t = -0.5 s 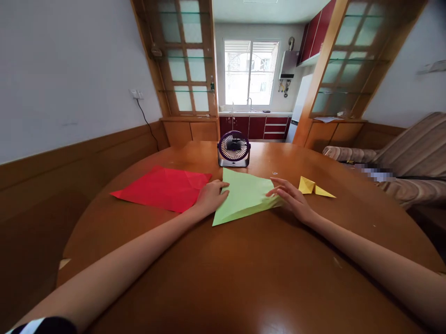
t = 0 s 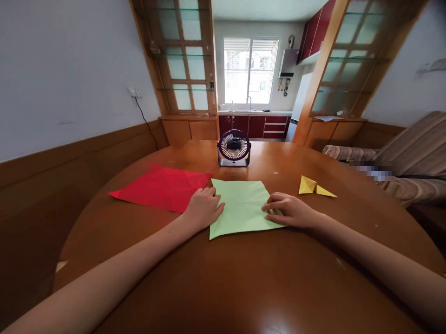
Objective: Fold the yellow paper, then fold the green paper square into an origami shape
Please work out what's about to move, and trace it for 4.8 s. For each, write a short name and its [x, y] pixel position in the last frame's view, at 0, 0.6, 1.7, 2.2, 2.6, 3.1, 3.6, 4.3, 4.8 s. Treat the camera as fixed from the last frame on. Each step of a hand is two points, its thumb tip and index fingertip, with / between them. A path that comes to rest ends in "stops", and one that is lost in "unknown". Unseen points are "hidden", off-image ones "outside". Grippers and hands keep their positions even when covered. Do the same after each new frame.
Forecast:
green paper square: [242, 206] [240, 212] [247, 221] [250, 226] [251, 225] [251, 225] [251, 227] [243, 228] [245, 231]
left hand: [224, 203]/[217, 203] [234, 217]/[236, 201] [233, 217]/[235, 205] [238, 215]/[239, 208] [238, 217]/[240, 206] [237, 216]/[240, 206] [237, 225]/[247, 215] [230, 206]/[234, 202] [230, 207]/[232, 198]
right hand: [268, 218]/[261, 212] [265, 208]/[254, 202] [251, 202]/[244, 191] [250, 200]/[244, 192] [256, 195]/[257, 189] [261, 195]/[261, 194] [266, 202]/[259, 200] [268, 217]/[253, 210] [263, 232]/[248, 216]

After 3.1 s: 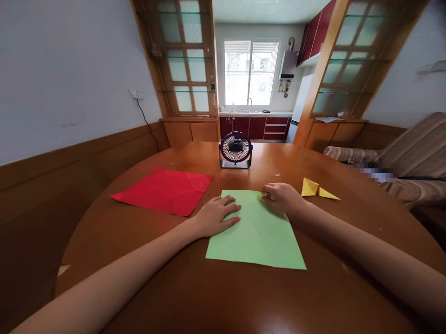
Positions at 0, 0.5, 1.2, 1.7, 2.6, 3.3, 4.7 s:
green paper square: [254, 228] [254, 230] [246, 231] [248, 235] stops
left hand: [239, 219]/[242, 209] [240, 228]/[250, 218] [233, 209]/[236, 204] [233, 210]/[235, 200] [238, 218]/[244, 205] [238, 218]/[243, 206] [238, 219]/[239, 199]
right hand: [263, 197]/[264, 197] [268, 204]/[261, 202] [271, 220]/[256, 213] [267, 236]/[251, 219] [267, 237]/[250, 226] stops

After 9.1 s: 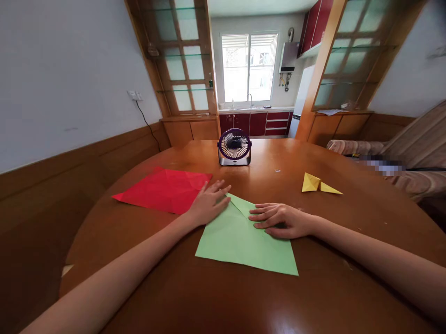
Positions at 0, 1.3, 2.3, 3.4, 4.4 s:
green paper square: [246, 233] [245, 232] [247, 234] [245, 232] [257, 230]
left hand: [231, 200]/[232, 189] [220, 193]/[220, 178] [251, 218]/[254, 202] [218, 196]/[221, 189] [224, 198]/[226, 202]
right hand: [269, 233]/[252, 229] [268, 233]/[252, 229] [269, 235]/[251, 229] [269, 237]/[252, 228] [267, 196]/[260, 179]

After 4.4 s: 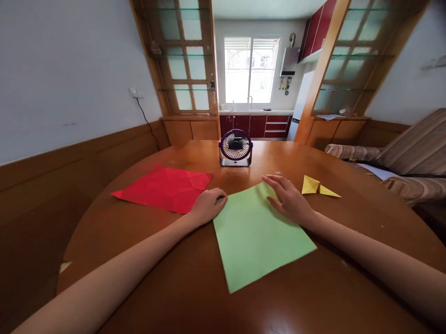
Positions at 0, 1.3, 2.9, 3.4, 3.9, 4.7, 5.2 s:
green paper square: [258, 230] [257, 210] [253, 196] stops
left hand: [226, 197]/[227, 202] [233, 232]/[243, 208] [242, 217]/[241, 223] [241, 216]/[232, 221] [239, 215]/[232, 220] [238, 215]/[232, 219] [238, 215]/[242, 205]
right hand: [269, 197]/[262, 180] [269, 204]/[260, 199] [275, 200]/[278, 207] [269, 195]/[276, 202] [264, 196]/[278, 200] [264, 195]/[275, 200] [264, 195]/[274, 200]

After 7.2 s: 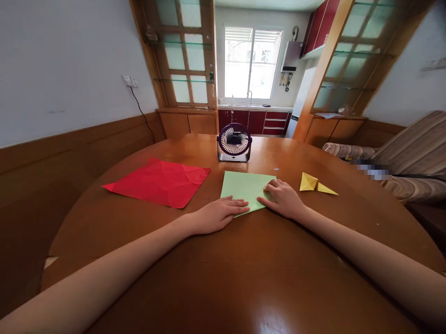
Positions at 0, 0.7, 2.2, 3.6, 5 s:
left hand: [235, 214]/[254, 211] [236, 219]/[246, 212] [228, 217]/[232, 214] [239, 220]/[246, 217] [250, 246]/[256, 210]
right hand: [258, 198]/[265, 195] [260, 197]/[266, 195] [261, 197]/[266, 196] [262, 195]/[263, 193] [265, 190]/[264, 189]

